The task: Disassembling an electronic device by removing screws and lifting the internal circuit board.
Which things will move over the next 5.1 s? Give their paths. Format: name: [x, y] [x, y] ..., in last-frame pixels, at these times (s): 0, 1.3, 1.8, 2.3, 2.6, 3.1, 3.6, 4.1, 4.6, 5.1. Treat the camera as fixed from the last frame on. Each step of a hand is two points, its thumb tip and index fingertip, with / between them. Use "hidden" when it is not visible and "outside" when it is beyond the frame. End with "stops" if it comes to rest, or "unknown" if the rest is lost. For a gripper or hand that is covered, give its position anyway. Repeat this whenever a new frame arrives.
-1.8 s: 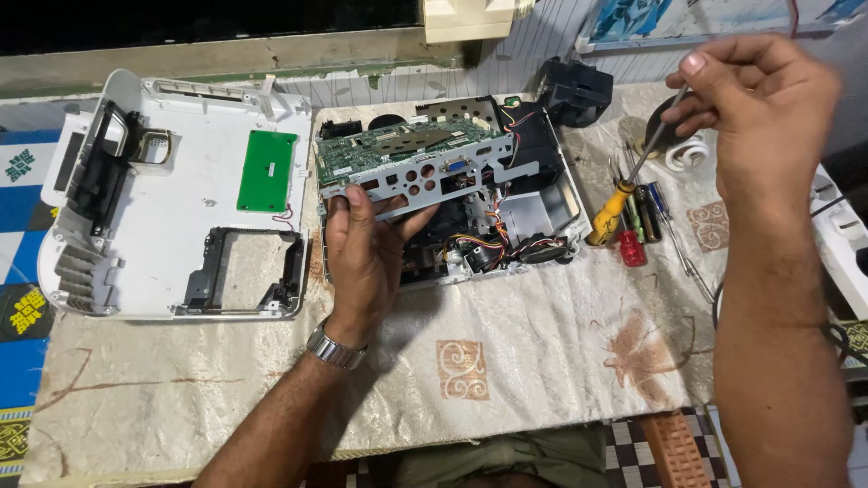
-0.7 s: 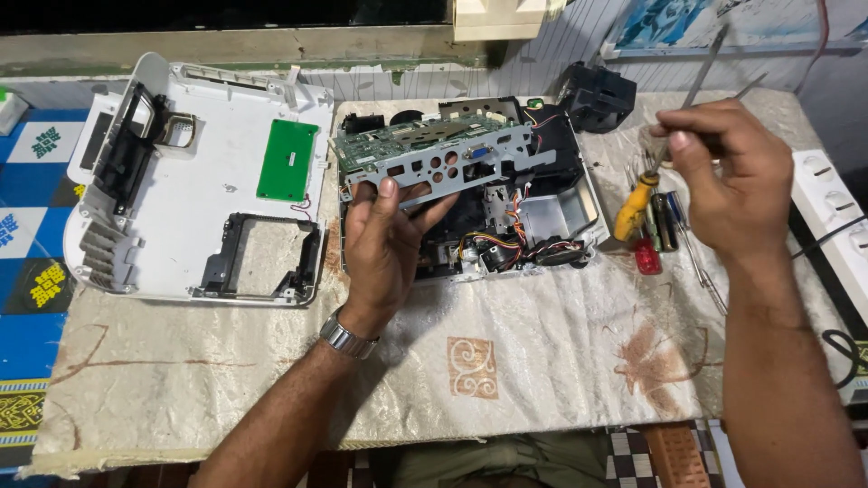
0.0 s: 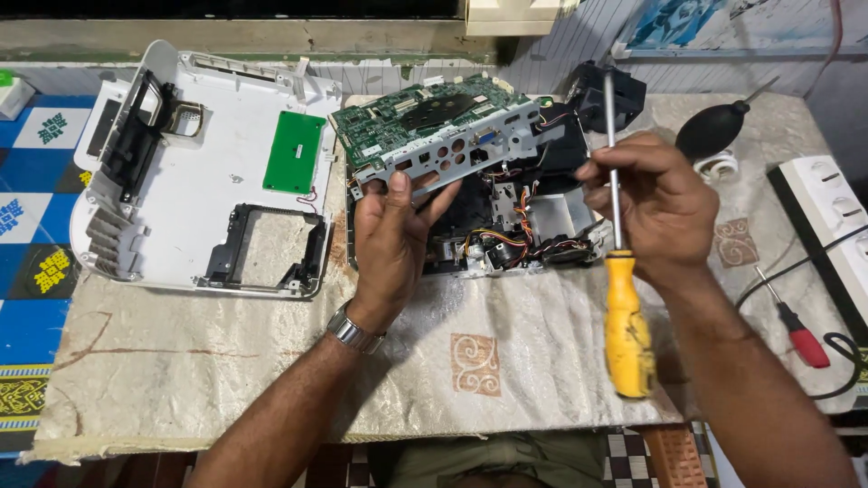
long yellow-handled screwdriver: [620, 264] [580, 259] [585, 247] [593, 233] [577, 243] [574, 244] [572, 239] [570, 243] [580, 216] [570, 187]
green circuit board with metal port bracket: [434, 127] [426, 129] [424, 129] [426, 131] [423, 132] [417, 130] [412, 129] [416, 133] [413, 137] [373, 124]
left hand: [397, 178]/[401, 203] [408, 189]/[438, 177] [406, 189]/[443, 185] [409, 182]/[448, 176] [403, 184]/[442, 185] [404, 181]/[443, 181] [408, 188]/[437, 178] [407, 178]/[451, 205] [403, 185]/[440, 186] [376, 164]/[424, 179]
right hand: [589, 189]/[602, 157] [492, 209]/[477, 195] [491, 203]/[476, 190] [493, 193]/[477, 187] [482, 197]/[470, 189] [478, 199]/[475, 192] [475, 191]/[478, 185] [475, 192]/[482, 197] [471, 167]/[476, 173] [453, 166]/[440, 159]

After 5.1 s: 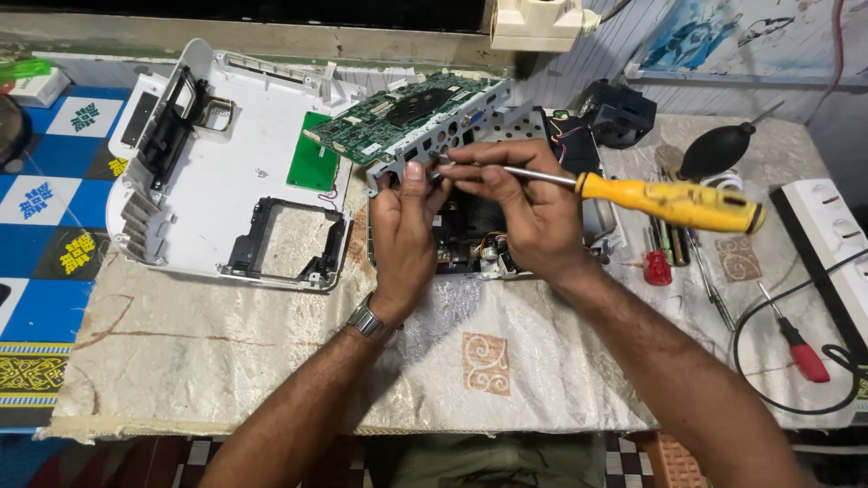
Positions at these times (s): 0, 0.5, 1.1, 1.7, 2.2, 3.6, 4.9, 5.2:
long yellow-handled screwdriver: [597, 187] [578, 161] [574, 129] [580, 124] [563, 136] [581, 138] [761, 114] [733, 131]
green circuit board with metal port bracket: [412, 122] [404, 131] [390, 133] [389, 128] [384, 130] [391, 131] [482, 129] [484, 132]
left hand: [413, 160]/[455, 176] [413, 161]/[451, 178] [413, 159]/[446, 180] [413, 174]/[440, 196] [405, 174]/[433, 202] [408, 183]/[429, 194] [461, 184]/[440, 235] [460, 186]/[460, 195]
right hand: [487, 163]/[474, 157] [459, 141]/[472, 133] [452, 131]/[463, 125] [454, 134]/[465, 130] [455, 142]/[456, 146] [449, 134]/[467, 117] [685, 138]/[671, 143] [671, 155]/[660, 162]

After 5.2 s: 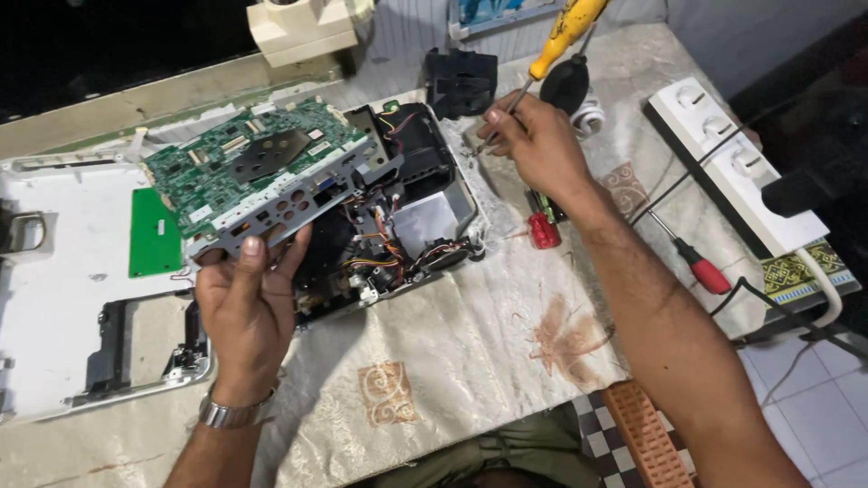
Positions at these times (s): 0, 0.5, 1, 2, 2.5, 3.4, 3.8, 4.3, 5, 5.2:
long yellow-handled screwdriver: [541, 66] [539, 73] [574, 59] [457, 114] [468, 105] [407, 147] [417, 159] [416, 190] [448, 194] [482, 195]
green circuit board with metal port bracket: [260, 172] [278, 181] [274, 188] [260, 193] [251, 197] [209, 210] stops
left hand: [251, 244]/[255, 253] [260, 245]/[254, 246] [259, 251]/[246, 301] [260, 270]/[265, 288] [243, 277]/[247, 295] [293, 266]/[298, 245] [293, 265]/[295, 243] [257, 266]/[252, 242] [204, 269]/[160, 195] [273, 259]/[259, 229]
right hand: [492, 113]/[487, 123] [486, 111]/[481, 116] [502, 96]/[498, 102] [384, 173]/[379, 182] [387, 151]/[386, 157] [336, 201]/[330, 207] [338, 210]/[334, 212] [325, 236]/[310, 224] [338, 213]/[328, 194] [378, 197]/[366, 180]

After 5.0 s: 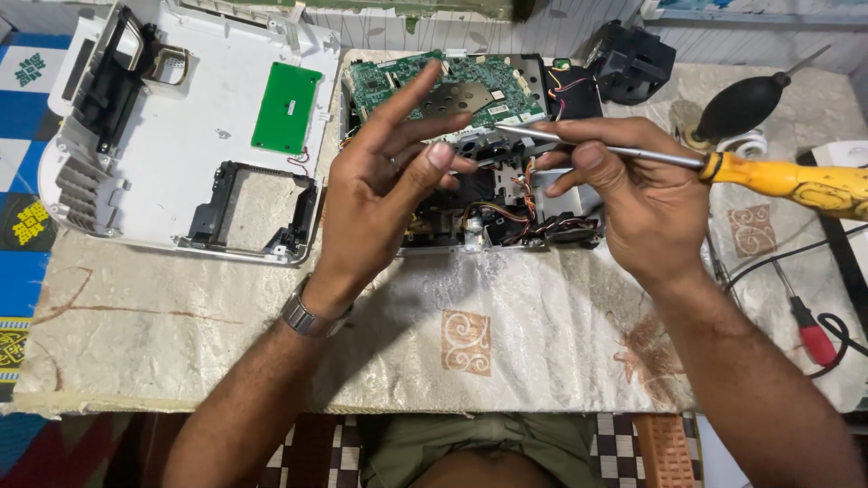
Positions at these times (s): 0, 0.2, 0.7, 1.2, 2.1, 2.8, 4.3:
long yellow-handled screwdriver: [719, 167] [721, 183] [659, 232] [639, 245] [628, 245] [622, 248] [611, 248]
left hand: [447, 153]/[425, 69] [467, 173]/[471, 139] [473, 163]/[469, 120] [470, 144]/[469, 131] [475, 132]/[471, 124] [475, 132]/[471, 125] [465, 119]/[460, 113]
right hand: [578, 149]/[564, 128] [598, 150]/[587, 130] [570, 179]/[565, 166] [560, 182]/[549, 170] [556, 181]/[542, 168] [551, 177]/[544, 165] [541, 169]/[535, 163]

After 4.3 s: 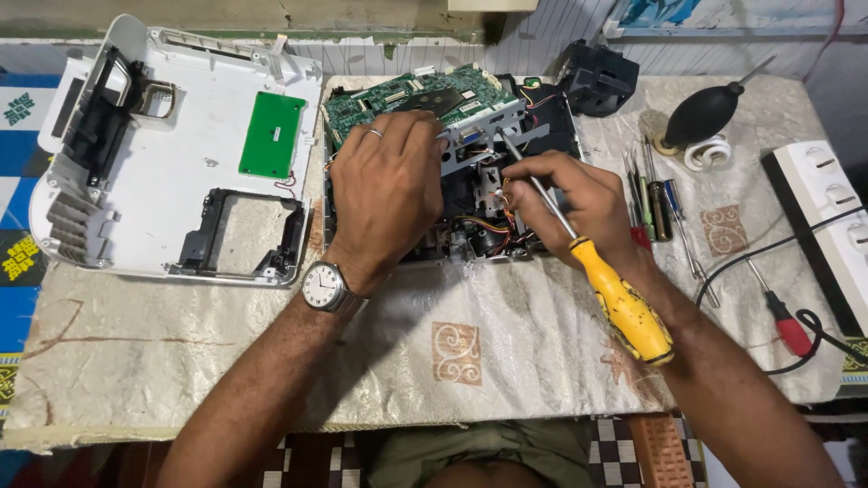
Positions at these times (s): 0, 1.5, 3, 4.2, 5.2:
long yellow-handled screwdriver: [585, 252] [611, 201] [616, 94] [630, 132] [603, 155]
green circuit board with metal port bracket: [425, 111] [392, 104] [377, 106] [391, 115] [385, 116]
left hand: [440, 137]/[435, 132] [417, 125]/[412, 125] [395, 119]/[393, 120] [416, 136]/[408, 137] [413, 137]/[406, 140]
right hand: [514, 181]/[508, 175] [520, 140]/[517, 135] [516, 105]/[501, 84] [517, 113]/[540, 100] [491, 131]/[493, 125]

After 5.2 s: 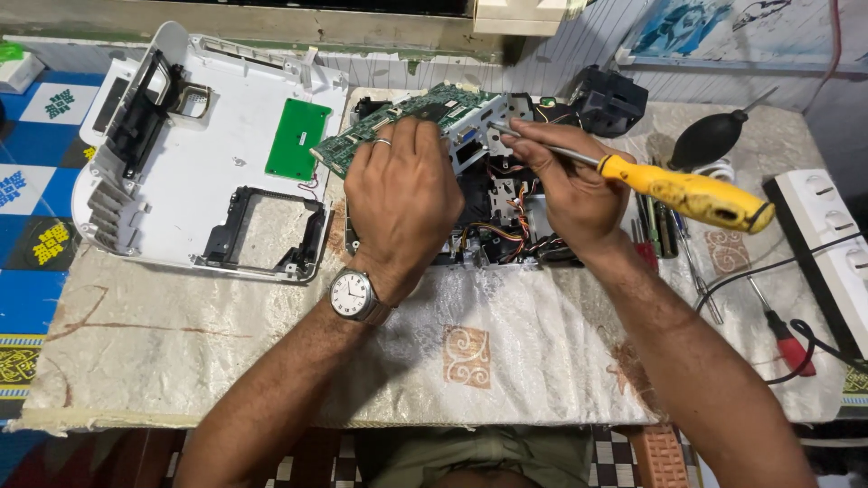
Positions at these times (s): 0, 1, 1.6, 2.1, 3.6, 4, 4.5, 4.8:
long yellow-handled screwdriver: [618, 168] [610, 194] [668, 80] [642, 98] [642, 127] [636, 132] [662, 125] [660, 108]
green circuit board with metal port bracket: [416, 123] [417, 119] [440, 124] [448, 123] [451, 133] [451, 132] [454, 127] [452, 97]
left hand: [441, 144]/[434, 146] [441, 145]/[433, 146] [453, 146]/[446, 147] [464, 149]/[457, 149] [474, 169]/[470, 164] [478, 168]/[473, 167] [476, 161]/[469, 159] [464, 141]/[457, 133]
right hand: [514, 142]/[517, 137] [513, 139]/[508, 130] [574, 126]/[561, 134] [567, 145]/[556, 142] [573, 196]/[551, 191] [567, 204]/[550, 200] [597, 202]/[577, 201] [626, 163]/[615, 179]

